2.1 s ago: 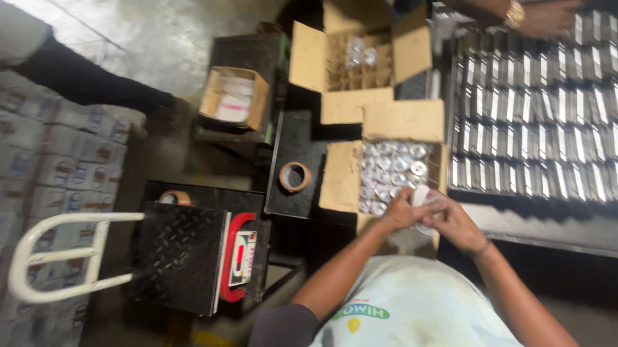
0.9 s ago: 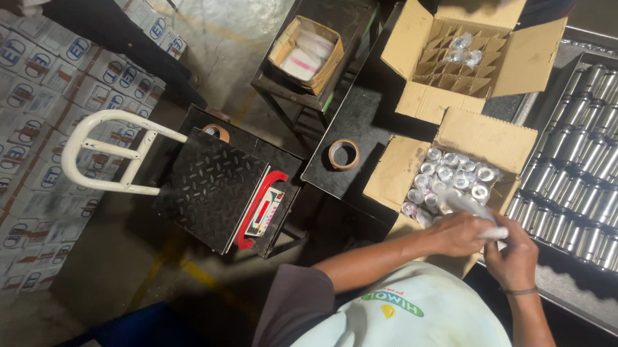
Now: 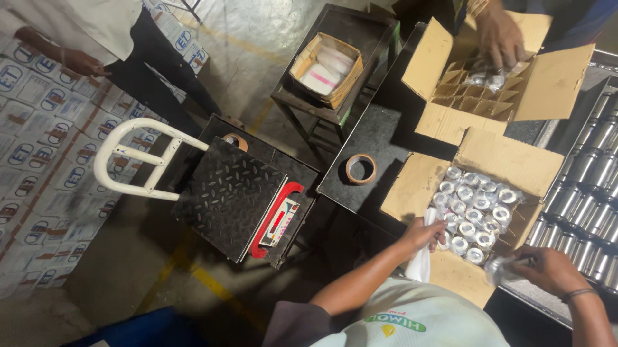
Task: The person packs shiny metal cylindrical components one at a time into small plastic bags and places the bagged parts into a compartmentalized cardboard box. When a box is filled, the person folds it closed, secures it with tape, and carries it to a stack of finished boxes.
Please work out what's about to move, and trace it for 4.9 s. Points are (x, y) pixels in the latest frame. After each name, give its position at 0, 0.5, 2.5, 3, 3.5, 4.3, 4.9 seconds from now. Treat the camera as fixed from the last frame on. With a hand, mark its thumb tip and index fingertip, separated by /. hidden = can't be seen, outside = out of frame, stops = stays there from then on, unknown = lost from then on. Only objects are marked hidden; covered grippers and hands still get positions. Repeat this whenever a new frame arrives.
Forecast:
bunch of small plastic bags: (422, 251) (423, 251) (482, 235) (486, 228) (475, 241) (513, 270) (428, 246)
shiny metal cylinder: (512, 267) (492, 256) (492, 262) (492, 262) (492, 262) hidden hidden
shiny metal cylinder: hidden hidden hidden (549, 264) (508, 240) (497, 246) (491, 250)
left hand: (446, 223)/(443, 232) (450, 228)/(447, 237) (489, 244)/(473, 242) (494, 238)/(492, 224) (477, 253)/(486, 245) (515, 270)/(511, 267) (451, 219)/(450, 223)
right hand: (516, 271)/(516, 263) (484, 255)/(494, 250) unknown

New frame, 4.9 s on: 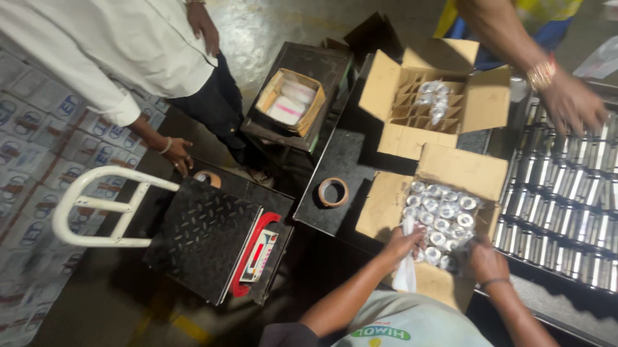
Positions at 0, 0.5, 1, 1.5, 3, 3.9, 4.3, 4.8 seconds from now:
bunch of small plastic bags: (406, 260) (400, 264) (405, 261) (403, 263) (429, 247) (455, 236) (410, 261) (413, 258)
shiny metal cylinder: (464, 256) (474, 260) (470, 250) (476, 254) hidden hidden hidden hidden
shiny metal cylinder: hidden hidden hidden hidden (574, 255) (464, 274) (473, 239) (480, 230)
left hand: (422, 231)/(423, 235) (417, 234)/(412, 238) (422, 234)/(418, 238) (420, 236)/(416, 240) (444, 250)/(433, 248) (467, 248)/(464, 248) (431, 229)/(431, 232) (428, 239)/(430, 236)
right hand: (468, 253)/(471, 249) (470, 264)/(468, 242) (470, 263)/(469, 238) (475, 264)/(470, 246) (550, 231)/(570, 241) (470, 264)/(460, 258) (471, 233)/(481, 230) (479, 248)/(471, 218)

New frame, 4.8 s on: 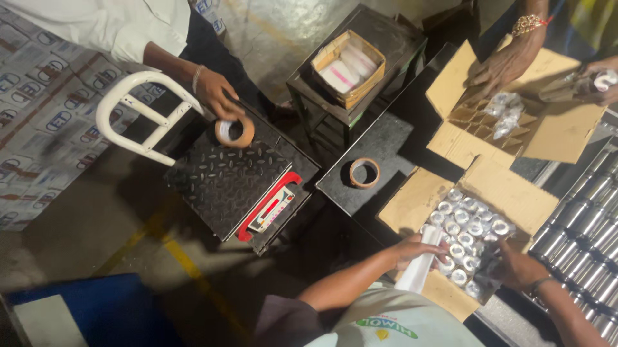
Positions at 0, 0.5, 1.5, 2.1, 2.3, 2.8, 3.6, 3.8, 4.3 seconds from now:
bunch of small plastic bags: (419, 262) (406, 265) (450, 258) (423, 228) (442, 246) (459, 287) (423, 262) (419, 266) (418, 264)
shiny metal cylinder: hidden hidden hidden hidden (527, 260) (466, 276) (474, 288) (515, 261) (521, 249)
left hand: (442, 249)/(445, 247) (427, 250)/(429, 248) (446, 263)/(443, 258) (431, 238)/(423, 235) (455, 254)/(445, 247) (455, 273)/(459, 272) (461, 243)/(453, 258) (445, 238)/(445, 247) (444, 240)/(444, 244)
right hand: (487, 274)/(489, 244) (489, 274)/(490, 243) (459, 277)/(465, 266) (501, 261)/(517, 264) (521, 243)/(535, 256) (466, 291)/(476, 279) (487, 282)/(483, 266) (512, 263)/(522, 260) (520, 258)/(518, 242)

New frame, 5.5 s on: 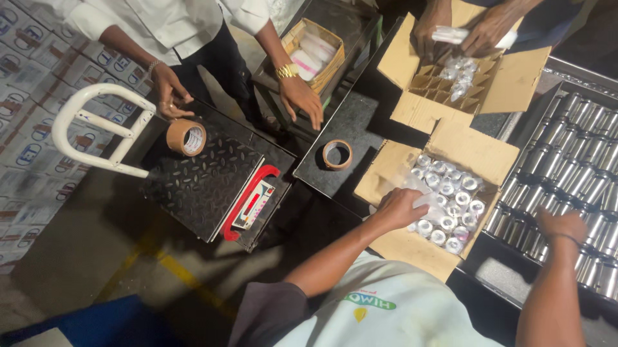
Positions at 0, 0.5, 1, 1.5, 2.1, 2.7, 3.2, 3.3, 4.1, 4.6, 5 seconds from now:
white cardboard box with brown interior and blue lettering: (439, 204) (439, 204) (439, 204) (439, 204) (439, 204) (439, 204) (444, 202) (445, 204) (430, 209) (419, 220) (420, 215)
bunch of small plastic bags: (423, 201) (438, 214) (454, 228) (373, 236) (388, 222) (382, 245) (420, 221) (423, 214) (388, 211) (355, 225) (321, 220)
shiny metal cylinder: hidden (527, 206) (460, 218) (469, 271) (496, 204) hidden hidden hidden hidden hidden hidden
left hand: (426, 207)/(417, 204) (449, 220)/(441, 214) (452, 230)/(457, 224) (398, 220)/(396, 227) (395, 224)/(391, 226) (381, 256)/(383, 239) (432, 217)/(421, 225) (432, 217)/(419, 223) (397, 214)/(392, 209) (359, 232)/(368, 219) (329, 222)/(330, 217)
right hand: (532, 205)/(563, 213) (518, 196)/(532, 210) (487, 244)/(474, 240) (480, 285)/(477, 261) (490, 205)/(500, 196) (448, 254)/(463, 231) (519, 267)/(486, 251) (499, 276)/(482, 257) (452, 243)/(453, 245) (428, 269)/(438, 258) (411, 257)/(435, 246)

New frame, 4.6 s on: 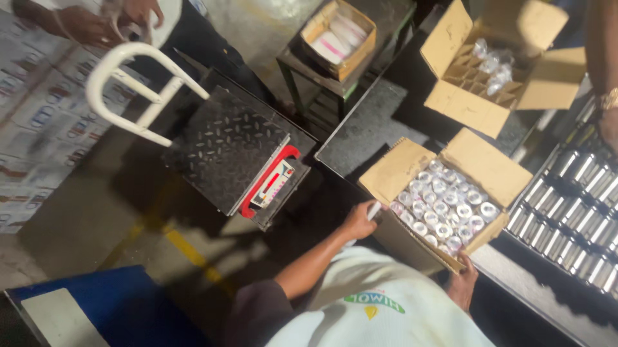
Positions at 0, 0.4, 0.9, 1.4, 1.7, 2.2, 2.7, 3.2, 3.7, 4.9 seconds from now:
bunch of small plastic bags: (372, 212) (339, 204) (378, 209) (375, 213) (367, 199) (410, 210) (403, 207) (394, 206) (361, 179) (413, 193)
left hand: (376, 220)/(385, 207) (347, 206)/(348, 202) (408, 211)/(424, 195) (408, 216)/(428, 203) (398, 195)/(413, 187) (444, 210)/(457, 200) (440, 210)/(450, 196) (432, 199)/(441, 185) (384, 167)/(389, 164) (448, 199)/(464, 183)
right hand: (440, 263)/(451, 252) (426, 249)/(451, 240) (487, 194)/(529, 189) (444, 237)/(468, 209) (420, 254)/(462, 209) (422, 259)/(450, 217) (421, 259)/(464, 213) (422, 256)/(436, 199) (421, 254)/(436, 196) (498, 242)/(474, 244)

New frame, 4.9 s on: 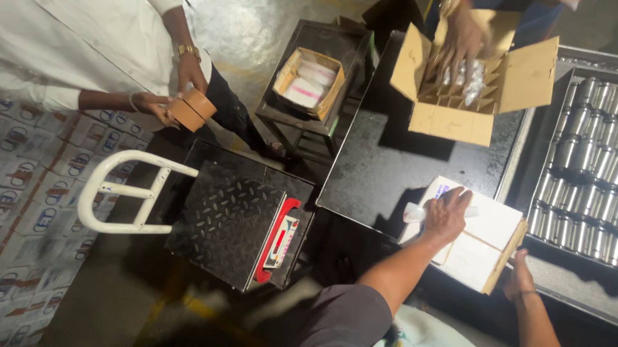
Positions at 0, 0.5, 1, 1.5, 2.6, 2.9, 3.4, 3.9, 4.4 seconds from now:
white cardboard box with brown interior and blue lettering: (465, 234) (467, 233) (467, 233) (467, 230) (468, 233) (470, 232) (471, 232) (472, 243) (451, 243)
bunch of small plastic bags: (421, 213) (424, 216) (422, 236) (415, 231) (468, 247) (469, 248) (468, 248) (411, 244) (401, 245)
brown tape roll: (198, 104) (198, 104) (198, 104) (198, 104) (198, 104) (198, 104) (198, 104) (406, 179) (512, 242)
left hand: (458, 211)/(468, 192) (465, 214)/(471, 194) (467, 244)/(475, 225) (465, 241)/(475, 218) (462, 254)/(471, 227) (461, 258)/(469, 226) (473, 264)/(471, 227) (464, 250)/(472, 225) (440, 262)/(451, 245)
right hand: (522, 243)/(499, 247) (498, 259)/(505, 227) (459, 177)/(469, 174) (406, 162)/(404, 151) (344, 169)/(312, 180) (336, 164)/(306, 176) (317, 173)/(313, 156) (417, 194)/(419, 184) (473, 251)/(486, 236)

